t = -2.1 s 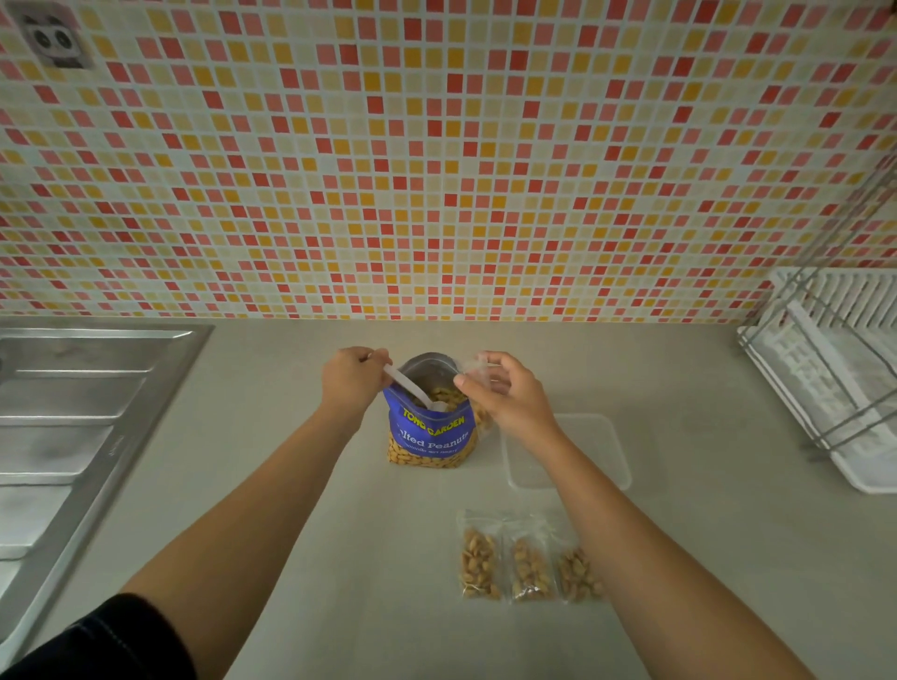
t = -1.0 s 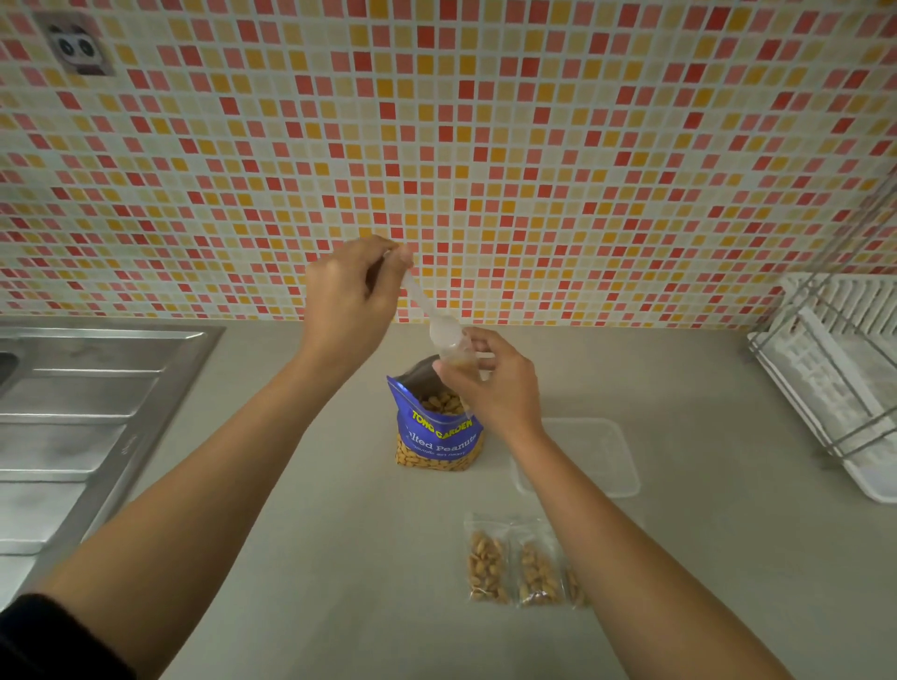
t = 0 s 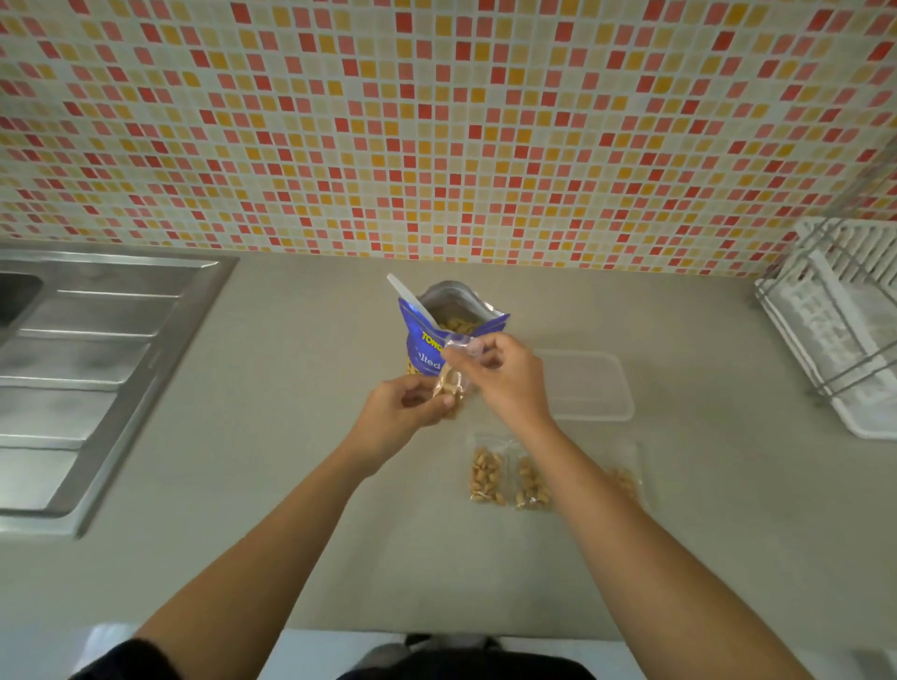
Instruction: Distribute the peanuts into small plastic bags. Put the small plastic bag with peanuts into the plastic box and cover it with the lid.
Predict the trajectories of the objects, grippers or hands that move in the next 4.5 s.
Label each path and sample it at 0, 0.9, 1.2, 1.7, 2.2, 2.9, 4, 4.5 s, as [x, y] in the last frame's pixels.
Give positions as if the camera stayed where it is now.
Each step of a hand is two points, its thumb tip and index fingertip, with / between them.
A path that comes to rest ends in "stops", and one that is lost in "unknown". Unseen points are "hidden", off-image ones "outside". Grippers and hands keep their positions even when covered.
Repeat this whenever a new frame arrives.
small clear bag of peanuts: [453, 374] [439, 472] [429, 468] stops
small clear bag of peanuts: [625, 478] [625, 478] [625, 478] [626, 479] [668, 487] [712, 493] [731, 486] [707, 487]
left hand: [449, 402]/[453, 395] [435, 471]/[420, 455] [510, 457]/[506, 443] [593, 470]/[594, 468] [641, 460]/[623, 442] [666, 454]/[665, 456] [660, 482]/[633, 463] [627, 487]/[614, 487]
right hand: [447, 352]/[466, 360] [465, 436]/[469, 437] [557, 461]/[553, 456] [626, 456]/[627, 456] [658, 461]/[656, 462] [679, 456]/[673, 457] [674, 447]/[671, 450] [650, 454]/[651, 446]

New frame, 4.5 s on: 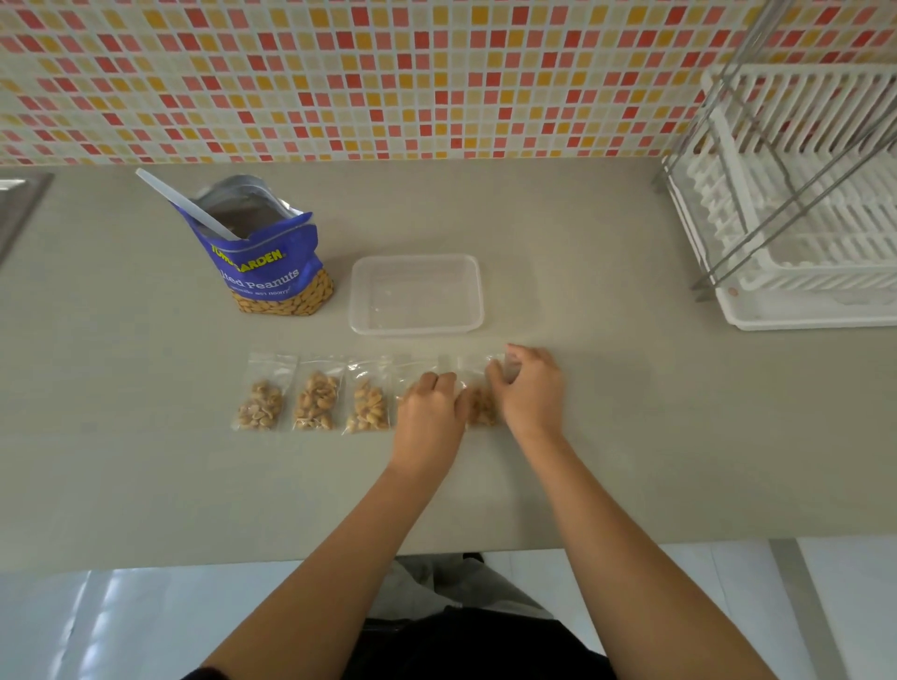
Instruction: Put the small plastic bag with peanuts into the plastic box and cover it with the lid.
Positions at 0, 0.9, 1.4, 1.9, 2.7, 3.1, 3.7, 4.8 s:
small clear bag of peanuts: [367, 398] [367, 398] [367, 398] [367, 398] [367, 398] [367, 398] [374, 397] [388, 366]
small clear bag of peanuts: [408, 379] [419, 395] [425, 387] [444, 382] [440, 398] [420, 401] stops
left hand: [461, 400]/[449, 401] [411, 372]/[394, 341] [427, 355]/[429, 357] [412, 353]/[404, 359] [425, 401]/[427, 390] [367, 377]/[368, 362] [350, 383]/[350, 372] [363, 339]/[360, 343]
right hand: [497, 363]/[504, 354] [434, 372]/[435, 365] [439, 352]/[434, 353] [450, 344]/[450, 351] [465, 416]/[469, 389] [430, 389]/[423, 367] [392, 378]/[388, 372] [409, 334]/[400, 336]

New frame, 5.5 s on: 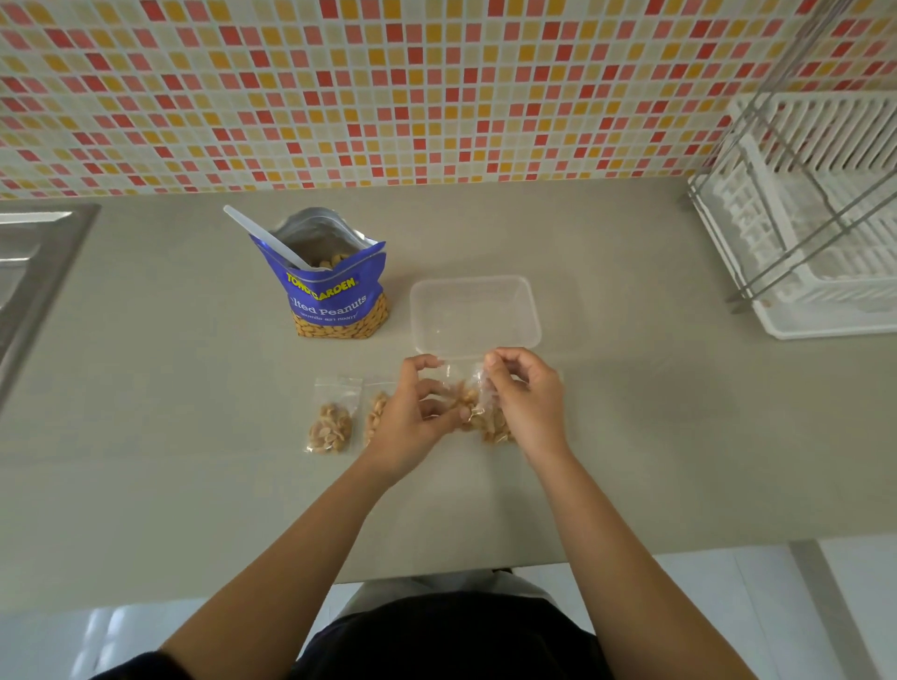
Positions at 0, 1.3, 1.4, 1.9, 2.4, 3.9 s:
small clear bag of peanuts: [377, 412] [381, 416] [382, 415] [382, 415] [370, 409] [405, 415]
small clear bag of peanuts: [469, 398] hidden hidden [453, 423] stops
left hand: [467, 409]/[443, 369] [368, 400]/[371, 394] [365, 404]/[371, 396] [374, 374]/[379, 367] [369, 380]/[375, 373] [403, 419]/[401, 401]
right hand: [491, 357]/[488, 358] [418, 393]/[412, 371] [419, 390]/[411, 373] [420, 387]/[407, 373] [397, 381]/[391, 379] [429, 382]/[429, 383]

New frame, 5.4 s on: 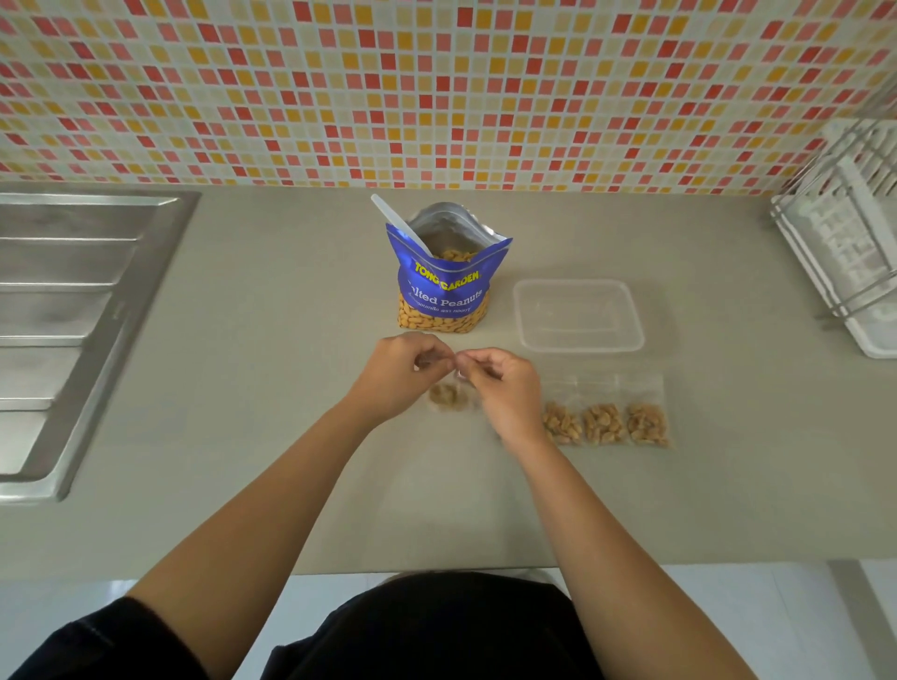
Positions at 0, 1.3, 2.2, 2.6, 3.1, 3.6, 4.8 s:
small clear bag of peanuts: [448, 387] [476, 418] [528, 373] [528, 373] [528, 373] [528, 373] [501, 424]
clear plastic box lid: [577, 315] [577, 315] [579, 314] [576, 315] [588, 301] [694, 279] [681, 320]
left hand: [449, 363]/[451, 363] [460, 401]/[453, 380] [537, 335]/[531, 331] [536, 334]/[528, 339] [544, 309]/[523, 294] [535, 306]/[520, 293] [485, 417]/[467, 396]
right hand: [458, 359]/[456, 359] [516, 365]/[515, 354] [628, 340]/[634, 322] [626, 339]/[631, 321] [648, 326]/[659, 307] [721, 324]/[755, 291] [644, 430]/[643, 410]

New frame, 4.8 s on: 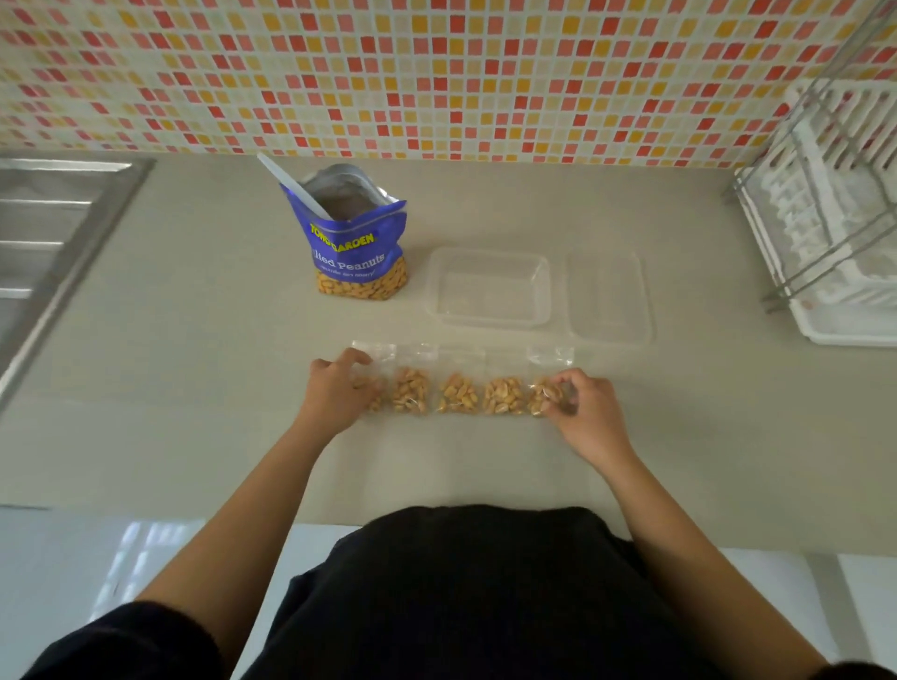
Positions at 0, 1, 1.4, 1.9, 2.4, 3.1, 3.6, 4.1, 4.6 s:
small clear bag of peanuts: [369, 384] [479, 288] [483, 293] [479, 293] [479, 293] hidden hidden hidden hidden
small clear bag of peanuts: [411, 383] [411, 383] [411, 383] [421, 389] [435, 343] [471, 296] hidden hidden hidden
small clear bag of peanuts: [458, 384] [458, 384] [458, 384] [458, 384] [458, 384] [458, 384] [458, 382] [491, 275] [486, 287]
small clear bag of peanuts: [505, 386] [505, 386] [505, 386] [502, 389] [517, 360] [495, 297] [501, 297] hidden hidden
small clear bag of peanuts: [548, 386] [520, 291] [509, 295] [514, 294] [514, 294] hidden hidden hidden hidden
left hand: [380, 382]/[368, 362] [471, 287]/[472, 270] [471, 287]/[467, 267] [427, 377]/[406, 349] [431, 331]/[438, 318] [436, 291]/[444, 278] [423, 299]/[430, 279] [430, 307]/[433, 277] [429, 308]/[434, 277]
right hand: [543, 404]/[545, 384] [533, 303]/[527, 273] [527, 293]/[522, 280] [500, 388]/[509, 364] [527, 354]/[523, 332] [506, 306]/[503, 280] [454, 392]/[466, 364] [492, 292]/[491, 262] [541, 278]/[540, 249]

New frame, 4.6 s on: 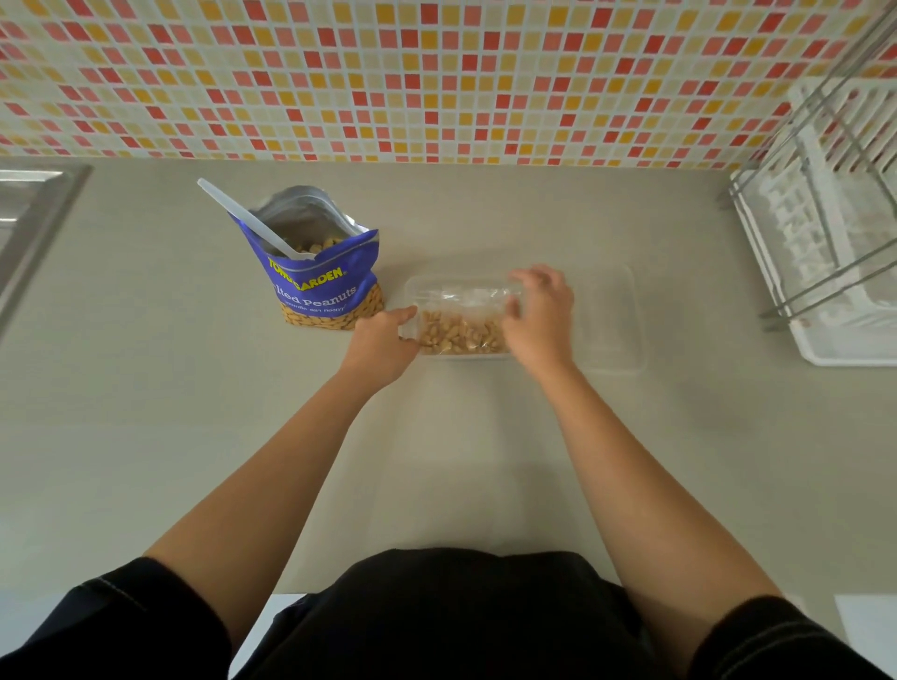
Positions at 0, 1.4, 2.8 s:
clear plastic box lid: [604, 320] [469, 314] [473, 323]
left hand: [408, 341]/[412, 304] [406, 323]/[398, 302] [417, 306]/[413, 321]
right hand: [530, 306]/[528, 272] [526, 293]/[539, 276] [535, 289]/[543, 287]

